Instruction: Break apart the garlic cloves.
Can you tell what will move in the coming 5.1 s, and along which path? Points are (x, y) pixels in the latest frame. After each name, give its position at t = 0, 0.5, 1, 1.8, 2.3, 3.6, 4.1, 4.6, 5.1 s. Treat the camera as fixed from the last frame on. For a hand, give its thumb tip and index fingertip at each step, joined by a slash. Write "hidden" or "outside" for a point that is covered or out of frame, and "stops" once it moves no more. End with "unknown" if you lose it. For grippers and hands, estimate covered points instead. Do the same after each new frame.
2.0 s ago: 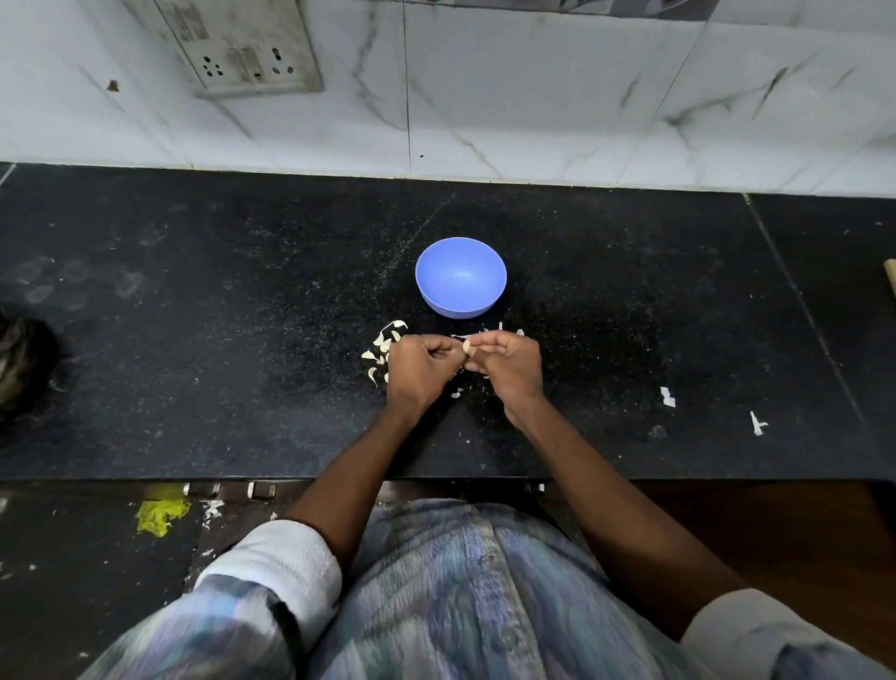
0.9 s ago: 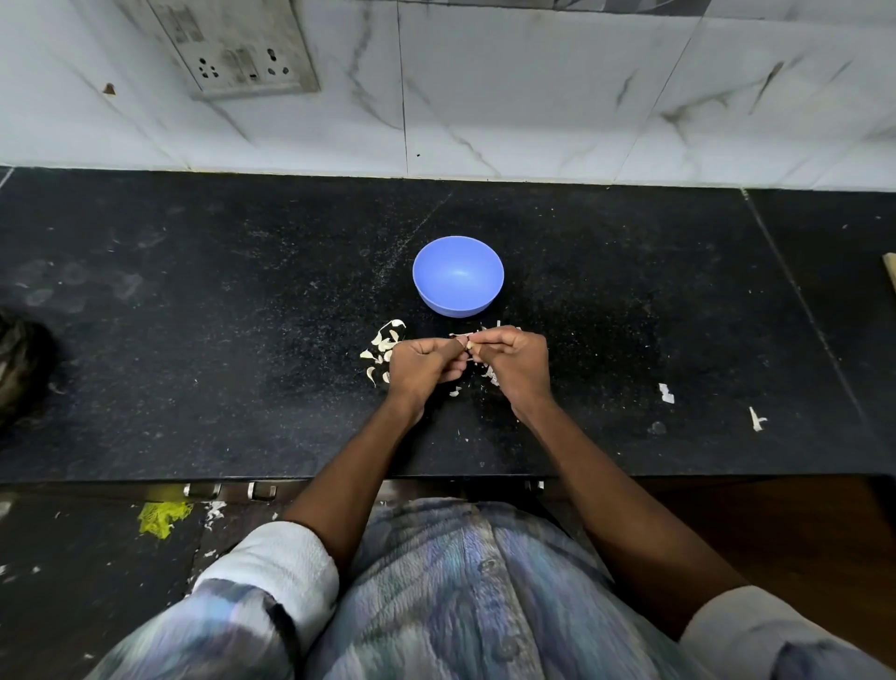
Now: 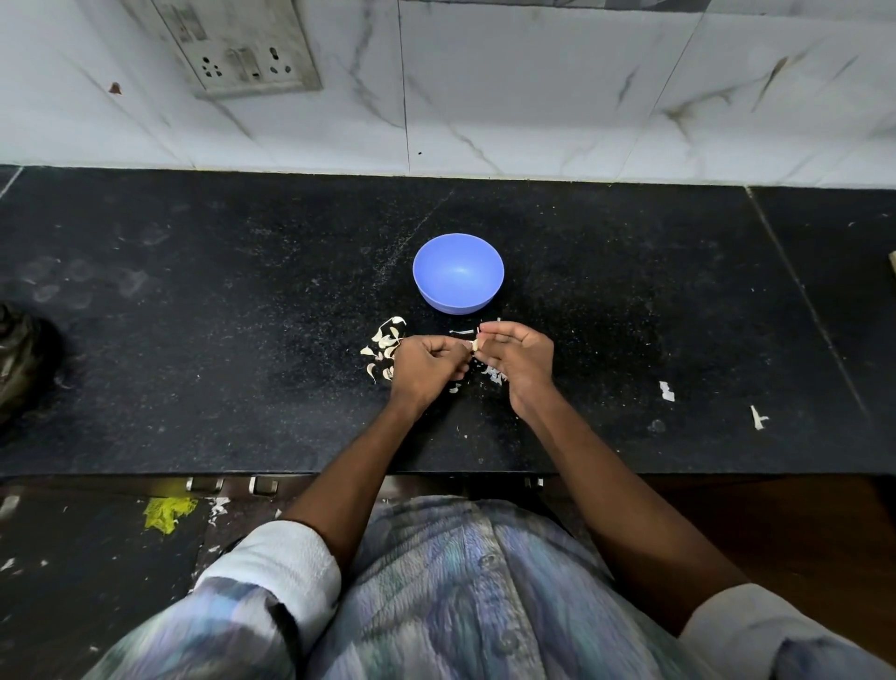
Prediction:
left hand: (462, 348)/(468, 353) (461, 351)/(464, 355) (465, 355)/(464, 361) (459, 349)/(463, 345) (458, 349)/(462, 346) (459, 348)/(459, 338) (458, 352)/(464, 343) (461, 337)/(467, 330) (457, 345)/(460, 342)
right hand: (478, 349)/(481, 334) (476, 348)/(478, 333) (474, 353)/(473, 335) (470, 349)/(469, 344) (465, 349)/(464, 345) (471, 350)/(469, 349) stops

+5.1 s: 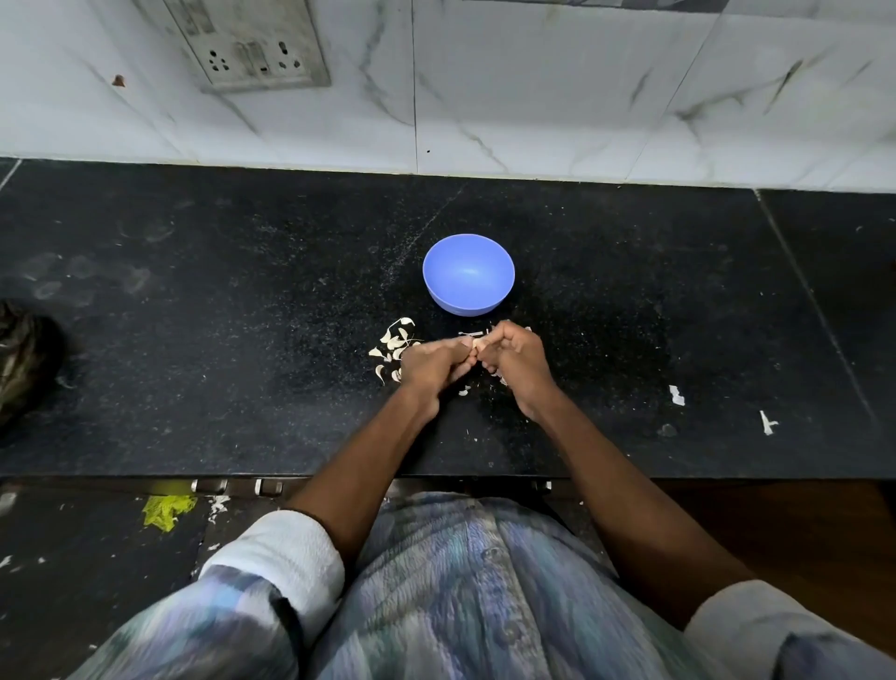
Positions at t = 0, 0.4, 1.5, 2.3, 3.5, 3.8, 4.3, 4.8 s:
left hand: (467, 347)/(471, 345) (472, 343)/(470, 335) (466, 347)/(467, 344) (473, 342)/(472, 340) (470, 356)/(467, 346) (460, 358)/(469, 339) (459, 361)/(458, 327) (464, 355)/(468, 355)

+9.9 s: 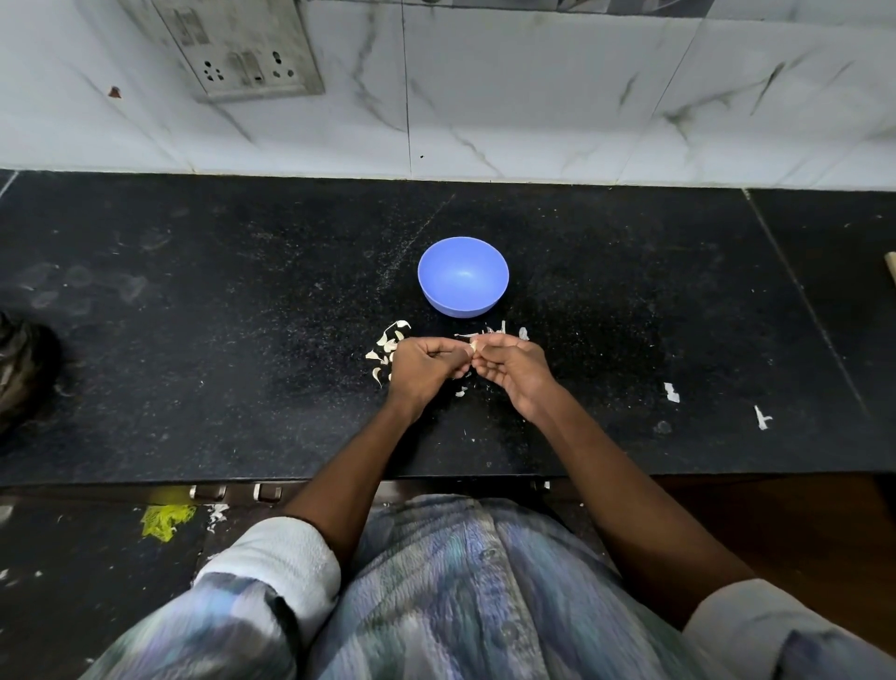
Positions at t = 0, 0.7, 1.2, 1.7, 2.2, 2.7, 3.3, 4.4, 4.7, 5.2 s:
left hand: (467, 352)/(471, 350) (462, 358)/(459, 358) (456, 358)/(456, 351) (450, 349)/(453, 348) (474, 349)/(469, 343) (448, 344)/(455, 345) (460, 351)/(464, 353) (463, 360)/(465, 365) (464, 356)/(464, 360) (451, 351)/(455, 350)

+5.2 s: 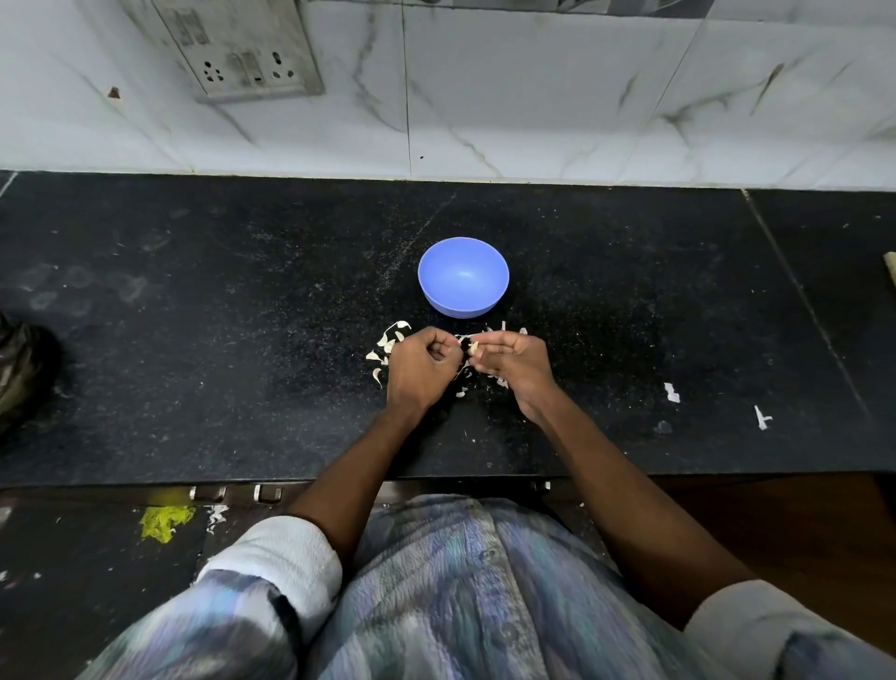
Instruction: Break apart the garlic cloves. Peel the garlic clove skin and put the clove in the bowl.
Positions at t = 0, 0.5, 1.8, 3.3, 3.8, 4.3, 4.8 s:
small garlic clove: (472, 348) (478, 348) (475, 347) (495, 344) (486, 320) (476, 297) (462, 288)
left hand: (451, 351)/(455, 351) (471, 353)/(468, 348) (467, 348)/(466, 346) (465, 362)/(473, 371) (460, 350)/(457, 365) (426, 334)/(444, 332) (366, 365)/(380, 352)
right hand: (475, 358)/(474, 344) (478, 355)/(474, 338) (476, 352)/(472, 344) (489, 349)/(485, 346) (481, 329)/(478, 334) (475, 307)/(482, 324) (406, 396)/(408, 386)

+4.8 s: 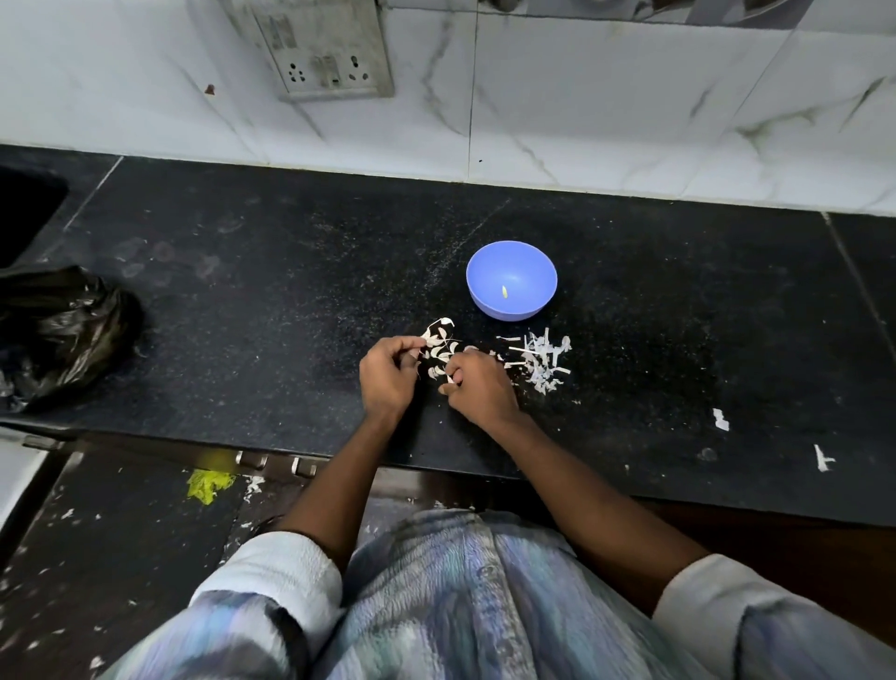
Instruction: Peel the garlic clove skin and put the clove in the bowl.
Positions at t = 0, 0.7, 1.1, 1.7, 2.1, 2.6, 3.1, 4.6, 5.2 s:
garlic clove with long stem: hidden (458, 356) (442, 340) (449, 339) (505, 344) (535, 350) (521, 347) (533, 344) (534, 345)
left hand: (408, 356)/(422, 345) (410, 353)/(420, 345) (422, 334)/(425, 332) (426, 326)/(431, 323) (490, 338)/(503, 336) (522, 345)/(534, 343) (509, 341)/(516, 344) (530, 347)/(533, 343) (529, 352)/(535, 363)
right hand: (443, 391)/(446, 381) (471, 370)/(455, 367) (457, 346)/(450, 340) (463, 340)/(457, 338) (508, 326)/(496, 340) (535, 347)/(533, 342) (520, 356)/(517, 344) (534, 348)/(528, 343) (535, 351)/(527, 347)

